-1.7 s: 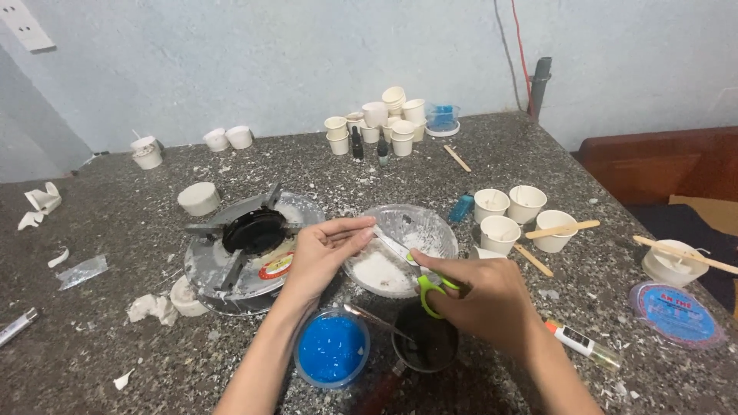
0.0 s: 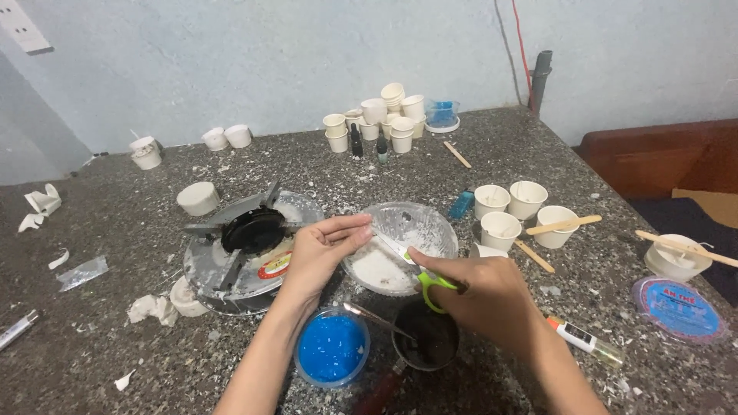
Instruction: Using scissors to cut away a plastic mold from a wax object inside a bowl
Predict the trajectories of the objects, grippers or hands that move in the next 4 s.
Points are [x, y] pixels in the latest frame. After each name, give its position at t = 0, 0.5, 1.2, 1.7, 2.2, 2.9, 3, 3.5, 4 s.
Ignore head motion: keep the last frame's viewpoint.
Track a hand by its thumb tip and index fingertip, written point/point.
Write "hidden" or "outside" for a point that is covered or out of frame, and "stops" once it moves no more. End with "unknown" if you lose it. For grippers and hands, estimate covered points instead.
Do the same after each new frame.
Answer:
green-handled scissors: [412, 258] [433, 228] [434, 237] [441, 199] [417, 231] [424, 233] [424, 233] [427, 219] [412, 249]
left hand: [372, 235]/[370, 217] [365, 232]/[365, 207] [357, 228]/[354, 193] [357, 233]/[365, 209] [347, 235]/[367, 212] [347, 235]/[360, 204] [345, 234]/[360, 202] [339, 230]/[353, 211] [346, 232]/[358, 221]
right hand: [429, 285]/[415, 256] [454, 261]/[441, 227] [475, 244]/[440, 222] [469, 235]/[473, 174] [415, 258]/[426, 232] [435, 241]/[428, 229] [438, 241]/[431, 228] [432, 235]/[426, 222] [421, 272]/[418, 252]

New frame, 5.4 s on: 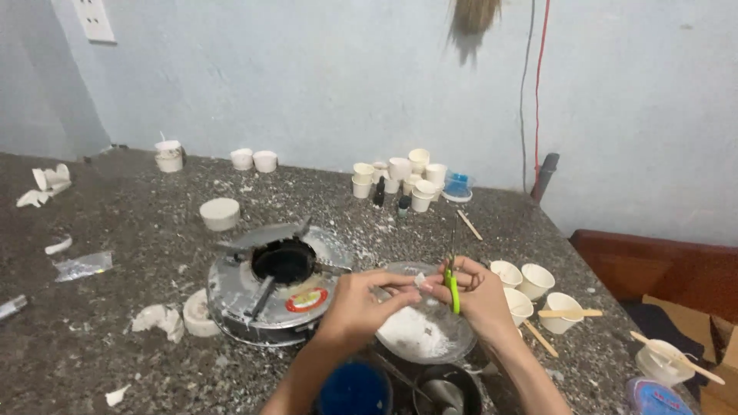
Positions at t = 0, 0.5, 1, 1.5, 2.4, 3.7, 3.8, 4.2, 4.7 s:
green-handled scissors: [452, 277] [442, 282] [435, 267] [430, 277] [424, 282] [424, 285] stops
small white wax piece: [420, 280] [411, 283] [395, 269] [386, 266] [378, 263] stops
left hand: [418, 297]/[416, 284] [409, 294]/[406, 284] [392, 278]/[391, 270] [390, 272]/[390, 262] [387, 270]/[388, 262] [377, 271]/[381, 264] stops
right hand: [424, 288]/[436, 277] [420, 297]/[428, 285] [450, 296]/[440, 261] [445, 313]/[437, 278] [447, 307]/[430, 284] [446, 317]/[430, 286] [444, 316]/[430, 288] stops

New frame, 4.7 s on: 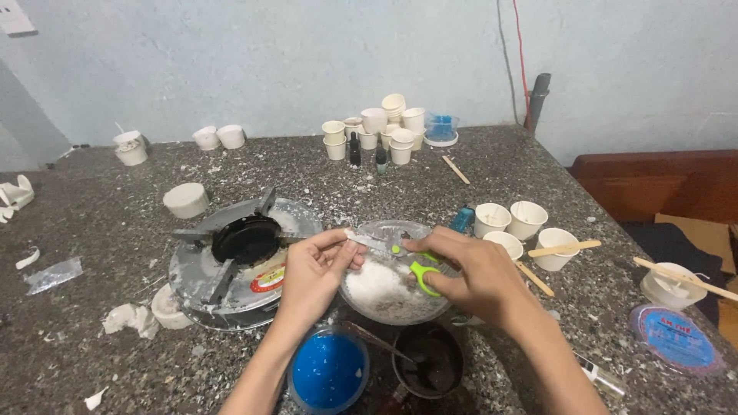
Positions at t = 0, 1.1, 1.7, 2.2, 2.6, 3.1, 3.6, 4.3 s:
green-handled scissors: [399, 251] [399, 253] [412, 243] [399, 249] [407, 249] stops
small white wax piece: [349, 235] [353, 239] [363, 231] [356, 233] [358, 233] [360, 236] [361, 237] [364, 242]
left hand: [354, 243]/[359, 233] [359, 247]/[362, 234] [363, 243]/[367, 226] [357, 241]/[360, 228] [357, 245]/[359, 231] [359, 245]/[367, 236] [362, 249]/[365, 240] [370, 257]/[372, 247]
right hand: [425, 274]/[406, 254] [426, 275]/[409, 253] [430, 271]/[417, 241] [423, 278]/[403, 252] [434, 274]/[414, 252] [428, 278]/[409, 249] [433, 279]/[412, 256] [434, 279]/[411, 256]

